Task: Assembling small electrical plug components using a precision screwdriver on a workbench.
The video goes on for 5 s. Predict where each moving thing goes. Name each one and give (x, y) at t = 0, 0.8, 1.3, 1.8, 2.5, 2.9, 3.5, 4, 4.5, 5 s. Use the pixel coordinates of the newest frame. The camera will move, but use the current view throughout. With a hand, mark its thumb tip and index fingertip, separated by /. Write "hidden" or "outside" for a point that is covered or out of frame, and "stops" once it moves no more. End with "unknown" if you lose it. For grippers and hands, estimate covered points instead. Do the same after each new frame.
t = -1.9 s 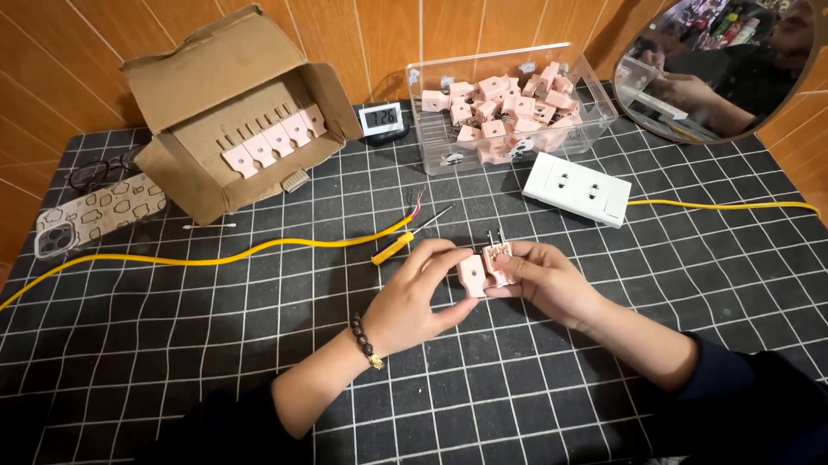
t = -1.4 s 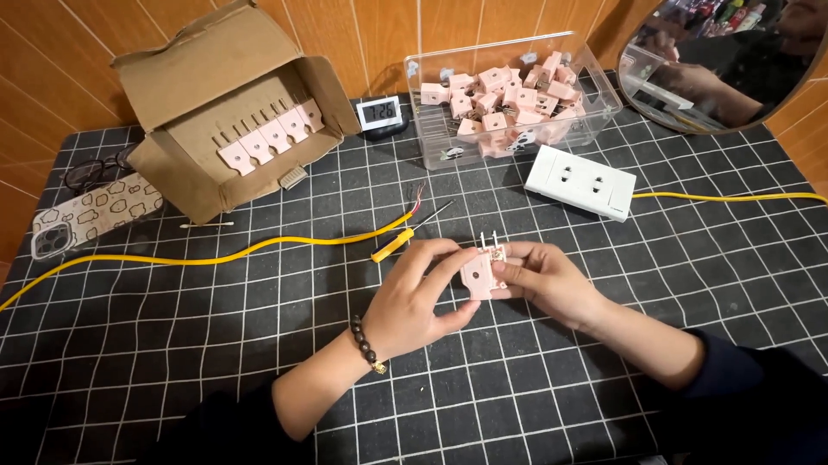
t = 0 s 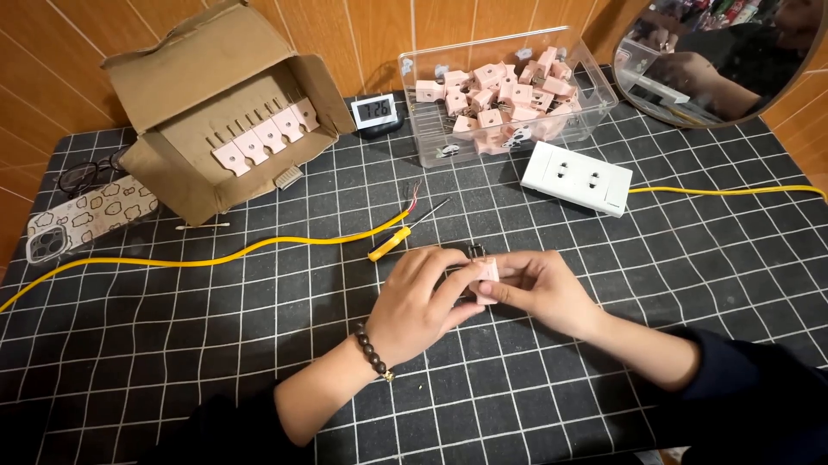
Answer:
pink plug body with metal prongs: (486, 279) (482, 276) (507, 242) (494, 252) (486, 257) (479, 264) (469, 272) (453, 261) (472, 282) (469, 276)
pink plug cover: (484, 279) (480, 276) (504, 242) (491, 252) (485, 258) (478, 267) (464, 272) (452, 264) (470, 285) (467, 279)
left hand: (475, 298)/(481, 264) (443, 275)/(455, 244) (443, 288)/(470, 264) (430, 281)/(438, 271) (442, 284)/(445, 279) (465, 281)/(470, 276) (466, 278)/(462, 249) (459, 266)/(451, 246) (472, 287)/(467, 266) (469, 283)/(462, 262)
right hand: (480, 290)/(468, 262) (479, 292)/(472, 270) (499, 240)/(488, 230) (488, 252)/(483, 241) (478, 276)/(474, 255) (474, 288)/(471, 266) (470, 302)/(468, 272) (481, 280)/(477, 271) (472, 271)/(470, 280) (478, 287)/(466, 275)

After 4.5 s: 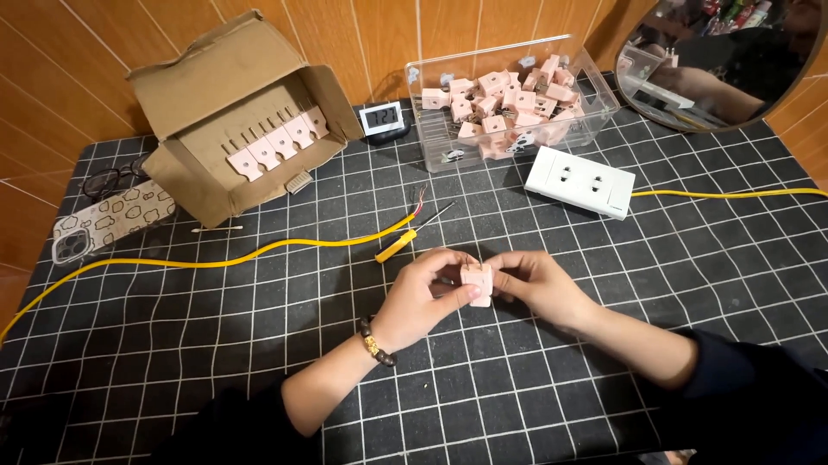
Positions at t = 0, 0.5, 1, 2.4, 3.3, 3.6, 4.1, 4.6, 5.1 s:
pink plug body with metal prongs: (477, 283) (474, 277) (516, 231) (525, 220) (520, 223) stops
pink plug cover: (476, 285) (473, 280) (515, 232) stops
yellow-handled screwdriver: (410, 235) (410, 235) (410, 234) (455, 261) (450, 260) stops
left hand: (477, 288)/(473, 266) (474, 283)/(468, 263) (397, 249)/(400, 224) (451, 267)/(457, 256) (445, 265)/(451, 243) (442, 262)/(445, 240) (445, 258)/(449, 245) (448, 261)/(454, 252) (447, 264)/(447, 243)
right hand: (478, 272)/(476, 282) (484, 288)/(472, 276) (514, 235)/(508, 234) (506, 236)/(520, 226) (508, 243)/(526, 229) stops

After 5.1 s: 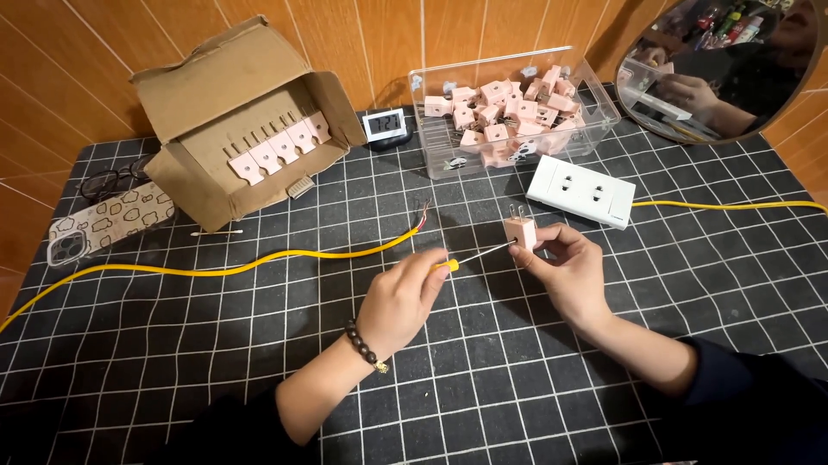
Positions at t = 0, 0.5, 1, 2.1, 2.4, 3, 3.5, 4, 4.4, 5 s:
pink plug body with metal prongs: (521, 232) (521, 232) (525, 232) (523, 238) (527, 245) (519, 234) (483, 273) (322, 189) (292, 186) (251, 182)
pink plug cover: (515, 235) (515, 235) (518, 234) (516, 241) (522, 248) (514, 237) (479, 276) (322, 189) (292, 186) (251, 182)
yellow-handled screwdriver: (452, 265) (455, 263) (455, 266) (459, 274) (462, 288) (454, 269) (444, 274) (434, 278) stops
left hand: (450, 272)/(449, 251) (452, 275)/(459, 263) (447, 272)/(454, 253) (456, 285)/(469, 268) (461, 285)/(483, 277) (454, 278)/(460, 261) (468, 284)/(467, 243) (320, 191)/(324, 187) (215, 157)/(219, 162) (225, 151)/(224, 156)
right hand: (509, 251)/(525, 242) (507, 250)/(523, 243) (513, 248)/(530, 239) (514, 256)/(535, 244) (512, 262)/(537, 245) (509, 251)/(527, 242) (477, 296)/(488, 275) (485, 289)/(485, 264) (482, 293)/(481, 287) (482, 293)/(482, 288)

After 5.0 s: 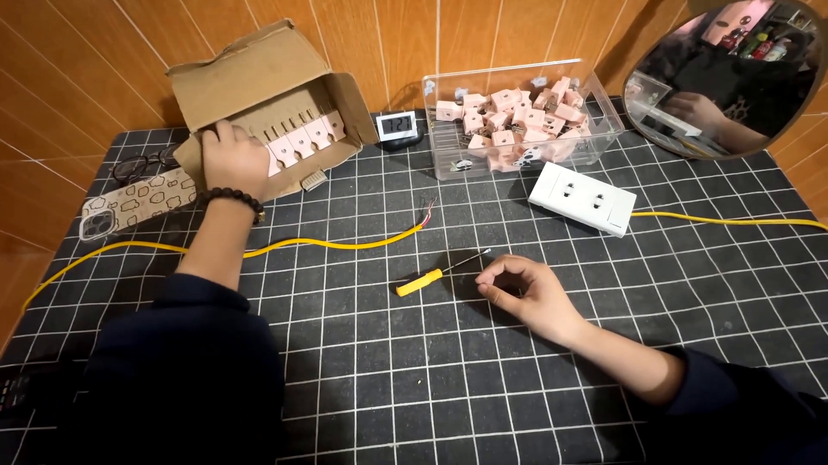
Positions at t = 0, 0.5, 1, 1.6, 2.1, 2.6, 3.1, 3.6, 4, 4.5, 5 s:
pink plug body with metal prongs: (271, 174) (245, 171) stops
pink plug cover: (271, 174) (245, 171) stops
pink two-prong plug: (449, 111) (449, 111) (449, 111) (449, 111) (449, 111) (449, 111) hidden hidden hidden (487, 250) (495, 255)
left hand: (249, 144)/(248, 148) (500, 299)/(497, 260) (694, 372)/(721, 367) (463, 183)/(452, 183) (455, 132)/(447, 140) (468, 324)/(475, 300) (465, 321)/(471, 299) (466, 319)/(470, 301) (468, 323)/(474, 300) (410, 277)/(427, 255) (420, 280)/(430, 262)
right hand: (481, 290)/(481, 285) (469, 287)/(468, 279) (426, 171)/(424, 168) (355, 337)/(263, 273) outside (464, 110)/(452, 108) (462, 118)/(453, 117) (447, 132)/(447, 130) (464, 99)/(443, 74) (493, 245)/(478, 221) (510, 250)/(485, 227)

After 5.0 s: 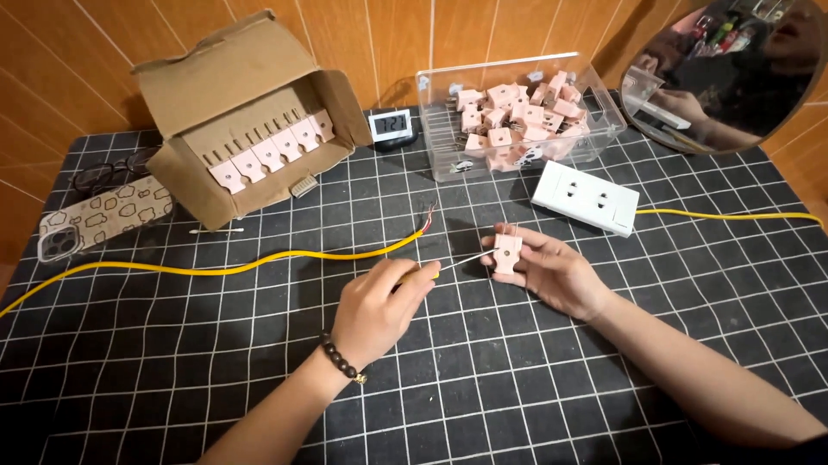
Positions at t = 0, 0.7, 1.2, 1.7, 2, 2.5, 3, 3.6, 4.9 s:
yellow-handled screwdriver: (433, 273) (434, 288) (442, 287) (446, 284) (441, 275) (442, 271) (443, 270) (438, 269) (437, 272)
left hand: (431, 285)/(442, 266) (434, 294)/(452, 281) (434, 297)/(454, 291) (440, 294)/(448, 274) (434, 275)/(445, 263) (434, 277)/(445, 261) (440, 280)/(448, 254) (429, 266)/(440, 261) (432, 267)/(439, 261)
right hand: (522, 249)/(493, 226) (512, 262)/(490, 245) (519, 257)/(488, 246) (518, 259)/(498, 239) (512, 260)/(502, 233) (512, 257)/(502, 233) (513, 255)/(504, 231) (509, 260)/(500, 235) (506, 263)/(496, 235)

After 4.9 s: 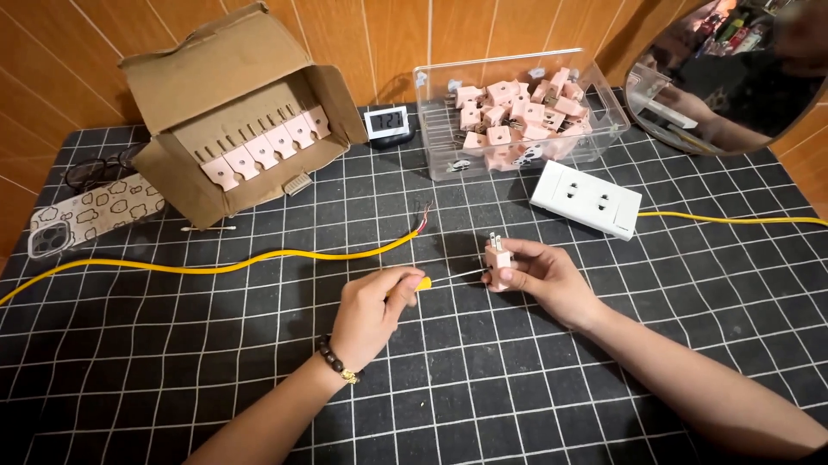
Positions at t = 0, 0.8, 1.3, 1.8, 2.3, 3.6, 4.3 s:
right hand: (497, 273)/(488, 243) (499, 270)/(491, 242) (499, 267)/(490, 240) (499, 268)/(489, 242) (498, 273)/(490, 243) (497, 269)/(505, 233) (499, 269)/(506, 234)

